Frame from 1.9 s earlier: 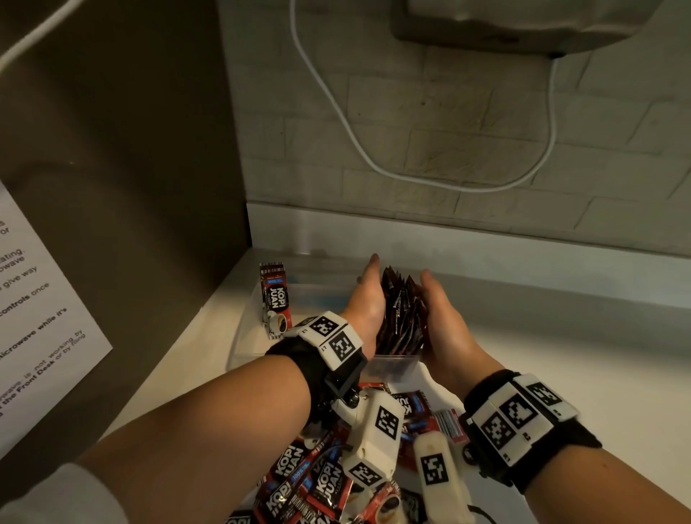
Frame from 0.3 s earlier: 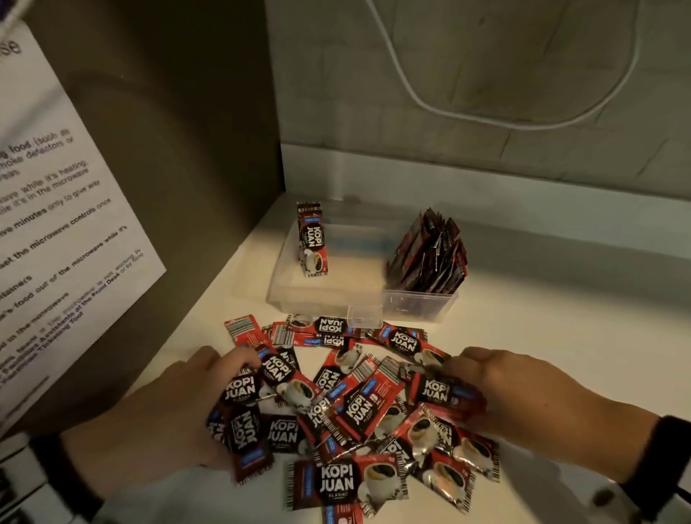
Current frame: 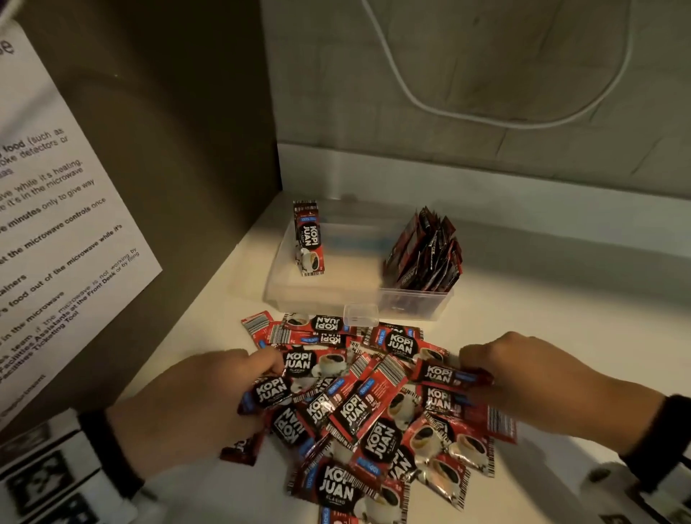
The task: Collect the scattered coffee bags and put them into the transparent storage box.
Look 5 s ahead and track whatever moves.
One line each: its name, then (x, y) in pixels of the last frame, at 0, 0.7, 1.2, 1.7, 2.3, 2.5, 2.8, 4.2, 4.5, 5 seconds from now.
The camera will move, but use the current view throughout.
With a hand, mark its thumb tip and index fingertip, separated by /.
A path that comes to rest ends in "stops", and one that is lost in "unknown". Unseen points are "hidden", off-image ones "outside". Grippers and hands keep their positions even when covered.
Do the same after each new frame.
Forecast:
bunch of red-black coffee sachets: (267, 391) (285, 339) (293, 327) (383, 378) (352, 367) (367, 364) (368, 355) (349, 243) (381, 239) (352, 241)
bunch of red-black coffee sachets: (448, 376) (445, 367) (452, 384) (464, 368) (401, 352) (411, 355) (422, 356) (441, 261) hidden hidden
left hand: (279, 407)/(289, 360) (296, 354)/(317, 325) (292, 334)/(297, 331) (394, 414)/(371, 378) (356, 386)/(351, 364) (375, 395)/(356, 368) (360, 388)/(351, 381) (410, 271)/(380, 262) (435, 279)/(404, 239) (367, 215)/(378, 215)
right hand: (452, 388)/(459, 380) (451, 384)/(416, 357) (452, 445)/(448, 384) (454, 385)/(460, 380) (400, 371)/(407, 356) (407, 364)/(413, 354) (422, 374)/(436, 367) (402, 295)/(397, 250) (377, 301)/(372, 252) (390, 262)/(406, 209)

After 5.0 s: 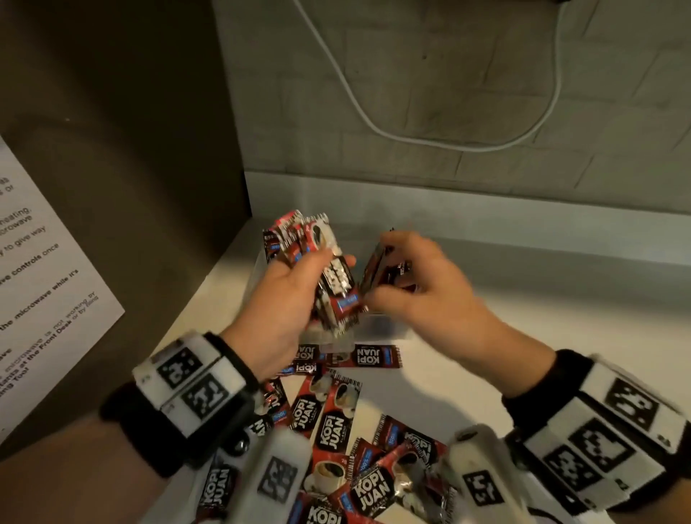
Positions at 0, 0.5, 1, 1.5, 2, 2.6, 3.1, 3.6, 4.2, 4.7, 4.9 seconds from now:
bunch of red-black coffee sachets: (322, 270) (344, 263) (371, 275) hidden hidden hidden hidden hidden hidden hidden hidden
left hand: (334, 244)/(346, 243) (355, 250)/(353, 248) (389, 222)/(411, 259) (381, 233)/(408, 256) (375, 237)/(400, 255) (363, 234)/(375, 251) (367, 234)/(382, 263) (370, 292)/(366, 268) (381, 292)/(383, 269) (367, 284)/(372, 271) (356, 287)/(367, 272)
right hand: (360, 289)/(372, 235) (437, 250)/(444, 238) (413, 225)/(400, 243) (410, 227)/(395, 244) (419, 231)/(388, 247) (422, 235)/(395, 249) (423, 236)/(392, 252) (420, 233)/(389, 252) (422, 233)/(385, 256) (424, 235)/(388, 258) (431, 234)/(397, 256)

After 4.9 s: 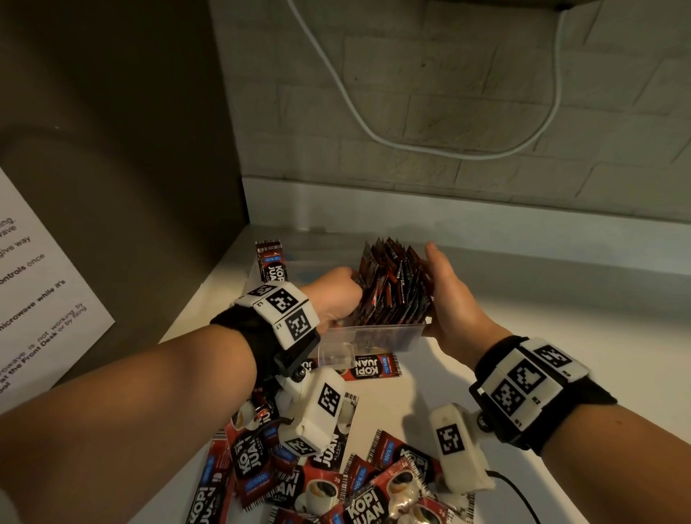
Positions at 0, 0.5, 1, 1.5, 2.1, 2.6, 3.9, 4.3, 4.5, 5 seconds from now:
bunch of red-black coffee sachets: hidden hidden hidden hidden hidden (297, 415) (260, 387) (234, 452) (239, 466) (247, 473)
bunch of red-black coffee sachets: hidden hidden hidden hidden hidden (405, 386) (422, 356) (409, 376) (410, 362) (414, 394)
left hand: (352, 296)/(364, 281) (276, 319)/(295, 319) (283, 455)/(288, 372) unknown
right hand: (428, 244)/(395, 266) (376, 415)/(367, 395) outside/(379, 417) unknown

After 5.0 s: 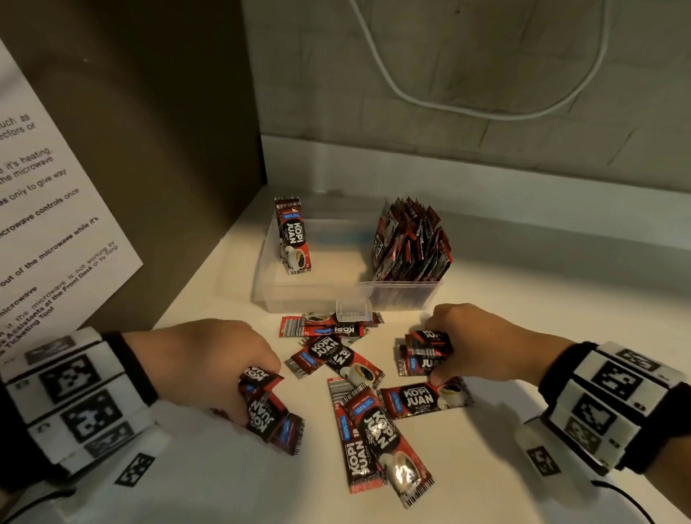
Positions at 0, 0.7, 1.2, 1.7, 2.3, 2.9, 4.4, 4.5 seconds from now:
bunch of red-black coffee sachets: (267, 407) (319, 245) (367, 203) (339, 215) (388, 242) hidden hidden hidden
bunch of red-black coffee sachets: (425, 350) (426, 246) hidden hidden hidden hidden hidden hidden
left hand: (263, 413)/(266, 390) (373, 249)/(351, 240) (406, 203)/(409, 196) (362, 190)/(337, 186) (394, 197)/(410, 221) (399, 211)/(417, 231) (352, 276)/(356, 282) (332, 334)/(329, 338)
right hand: (424, 376)/(418, 344) (380, 242)/(390, 236) (431, 150)/(363, 162) (479, 187)/(467, 195) (438, 195)/(415, 214) (439, 202)/(412, 213) (409, 393)/(396, 358) (414, 422)/(386, 370)

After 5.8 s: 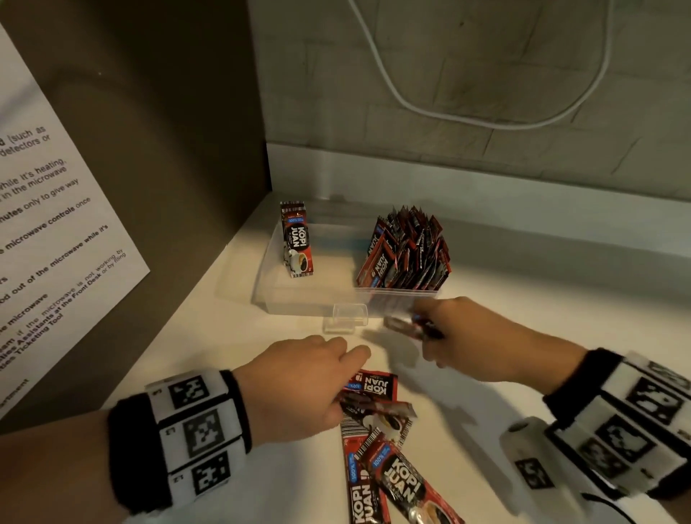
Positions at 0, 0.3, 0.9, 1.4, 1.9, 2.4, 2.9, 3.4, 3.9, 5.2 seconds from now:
bunch of red-black coffee sachets: (370, 394) (384, 374) (357, 362) (366, 373) (314, 253) (319, 272) (343, 232) (347, 216) (372, 253) hidden
bunch of red-black coffee sachets: (413, 326) (428, 413) (392, 434) (419, 480) (400, 429) (414, 324) hidden hidden hidden hidden
left hand: (346, 394)/(367, 353) (347, 369)/(361, 361) (340, 382)/(352, 373) (369, 385)/(353, 381) (366, 273)/(333, 270) (373, 263)/(352, 274) (367, 225)/(378, 211) (393, 181)/(370, 203) (382, 221)/(389, 239) (390, 208)/(400, 222)
right hand: (418, 338)/(406, 328) (416, 467)/(406, 416) (388, 442)/(377, 422) (421, 509)/(368, 459) (398, 440)/(390, 427) (402, 337)/(398, 340) (343, 307)/(321, 237) (472, 211)/(479, 206) (440, 213)/(425, 227) (434, 211)/(413, 228)

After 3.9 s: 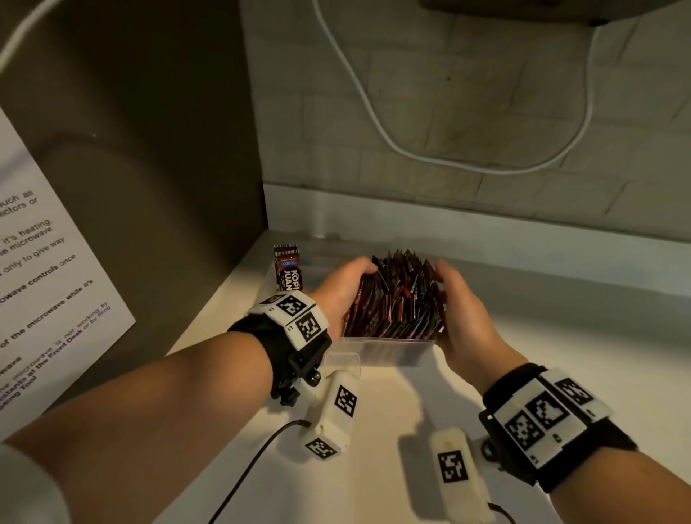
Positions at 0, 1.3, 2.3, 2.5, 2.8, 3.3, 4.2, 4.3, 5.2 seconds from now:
transparent storage box: (348, 337) (348, 337) (348, 337) (348, 337) (348, 337) (348, 337) (352, 371) stops
large stack of coffee sachets: (398, 298) (403, 298) (398, 297) (398, 297) (398, 297) (399, 297) (424, 337) (422, 338) (417, 339)
Kopi Juan coffee sachet: (288, 272) (288, 272) (288, 272) (288, 272) (294, 284) (355, 311) hidden hidden hidden
left hand: (375, 266)/(383, 283) (383, 253)/(394, 265) (343, 245)/(341, 246) (282, 248)/(250, 231) (306, 253)/(296, 256) (365, 268)/(370, 269) (417, 422)/(389, 284) (415, 425)/(393, 285) (440, 391)/(398, 298)
right hand: (433, 260)/(419, 271) (427, 258)/(407, 273) (441, 259)/(419, 273) (450, 257)/(422, 274) (444, 259)/(415, 276) (437, 256)/(399, 274) (464, 292)/(421, 301) (463, 294)/(420, 303) (423, 319)/(423, 296)

